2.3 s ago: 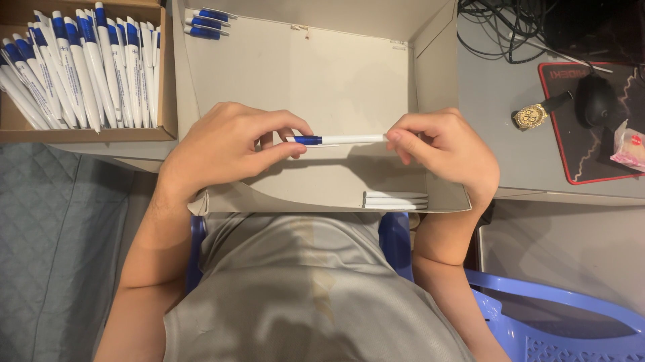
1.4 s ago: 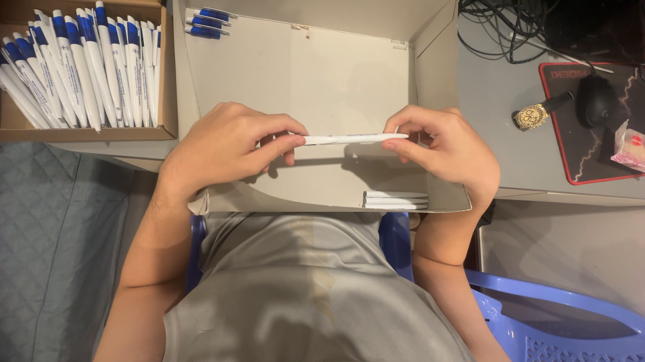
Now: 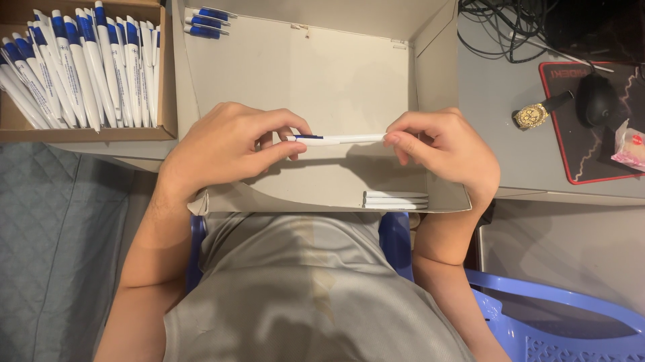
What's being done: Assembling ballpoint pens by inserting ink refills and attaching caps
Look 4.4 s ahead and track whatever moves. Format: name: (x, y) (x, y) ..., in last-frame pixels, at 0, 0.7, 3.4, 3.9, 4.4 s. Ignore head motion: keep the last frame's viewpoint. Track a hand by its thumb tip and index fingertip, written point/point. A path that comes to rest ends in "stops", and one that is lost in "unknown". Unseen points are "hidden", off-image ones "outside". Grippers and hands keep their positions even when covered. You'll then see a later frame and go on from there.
white pen barrel: (360, 139) (366, 128) (365, 127) (368, 132) (374, 144)
blue and white pen cap: (307, 139) (309, 124) hidden (209, 21) (209, 21)
left hand: (297, 145)/(305, 139) (289, 125)/(301, 132) (207, 19)/(211, 27) (322, 136)/(288, 126) (315, 140)/(301, 142)
right hand: (393, 135)/(386, 148) (394, 134)/(388, 135) (397, 136)/(390, 142) (394, 137)/(397, 145) (388, 147)/(387, 145)

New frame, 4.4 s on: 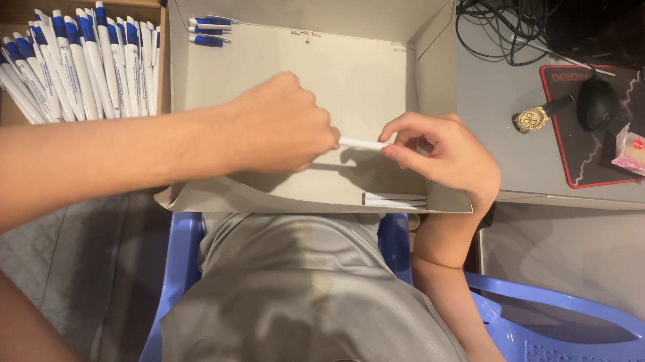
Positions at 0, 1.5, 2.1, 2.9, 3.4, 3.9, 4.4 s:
white pen barrel: (371, 145) (383, 143) (381, 141) (381, 193) (382, 190) (382, 190) hidden
thin white ink refill: hidden (309, 134) (295, 115) (294, 121) (294, 133) (299, 157) (319, 157)
left hand: (314, 140)/(300, 142) (265, 130)/(222, 132) (237, 128)/(184, 131) (230, 135)/(181, 135) (234, 145)/(183, 143) (254, 156)/(208, 155) (283, 168)/(260, 158)
right hand: (387, 149)/(385, 146) (390, 147)/(381, 148) (389, 145)/(383, 146) (392, 190)/(399, 188) (401, 182)/(402, 172) (345, 163)/(330, 151) (341, 162)/(342, 159)

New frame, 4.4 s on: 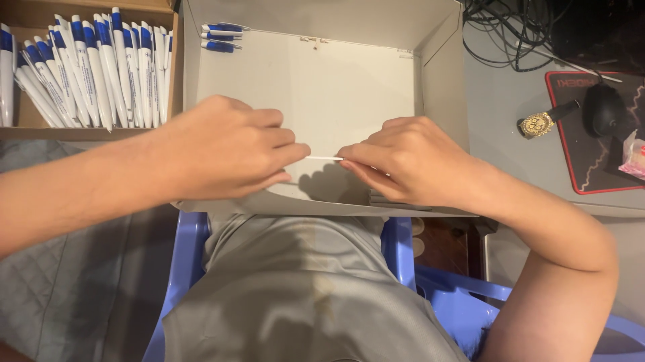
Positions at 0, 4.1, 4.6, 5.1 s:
right hand: (345, 163)/(347, 160) (331, 260)/(326, 238) (399, 151)/(394, 149) (403, 198)/(409, 190)

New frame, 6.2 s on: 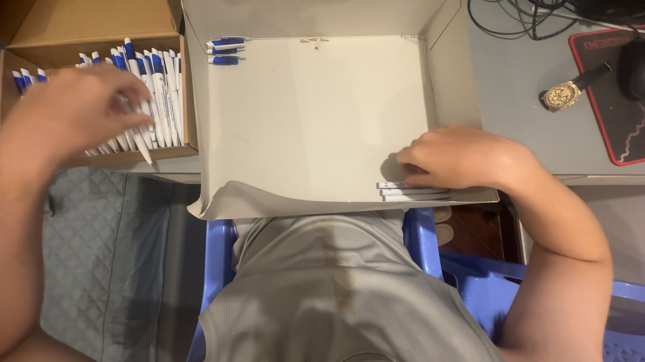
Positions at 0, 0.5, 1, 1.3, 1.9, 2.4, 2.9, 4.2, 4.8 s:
white pen barrel: (399, 185) (399, 185) (399, 185) (399, 185) (407, 180) (413, 179) (408, 173) (404, 178) (404, 178)
white pen with blue cap: (131, 126) (137, 125) (130, 87) (191, 98) (238, 115) (240, 122) (257, 123) (264, 102) (347, 121)
left hand: (148, 120)/(143, 105) (119, 119)/(132, 113) (110, 82)/(108, 67) (165, 94)/(155, 84) (196, 115)/(192, 110) (203, 123)/(198, 119) (215, 124)/(212, 120) (241, 110)/(234, 100) (312, 128)/(321, 121)
right hand: (408, 184)/(427, 172) (413, 186)/(423, 180) (418, 188)/(434, 179) (423, 189)/(436, 178) (429, 190)/(447, 185) (441, 170)/(443, 183) (442, 163)/(448, 177) (411, 55)/(410, 56) (382, 134)/(382, 116)

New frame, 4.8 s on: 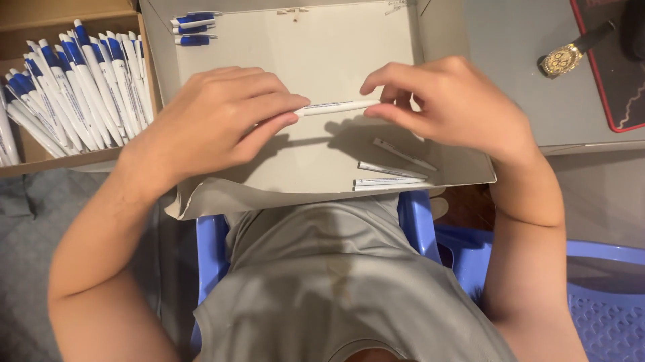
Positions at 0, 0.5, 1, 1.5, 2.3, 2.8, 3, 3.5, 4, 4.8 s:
white pen with blue cap: (328, 108) (334, 119) stops
left hand: (292, 115)/(302, 106) (273, 153)/(290, 119) (290, 136)/(296, 124) (288, 133)/(297, 125) (283, 128)/(287, 138) (290, 140)/(293, 124) (290, 137)/(293, 124) (288, 134)/(292, 127) (281, 128)/(291, 135) (288, 133)/(294, 122)
right hand: (370, 116)/(369, 96) (388, 114)/(394, 126) (389, 104)/(398, 133) (393, 105)/(404, 133) (382, 114)/(383, 119) (387, 100)/(401, 133) (386, 102)/(401, 132) (384, 111)/(391, 127) (381, 117)/(379, 120) (385, 110)/(385, 125)

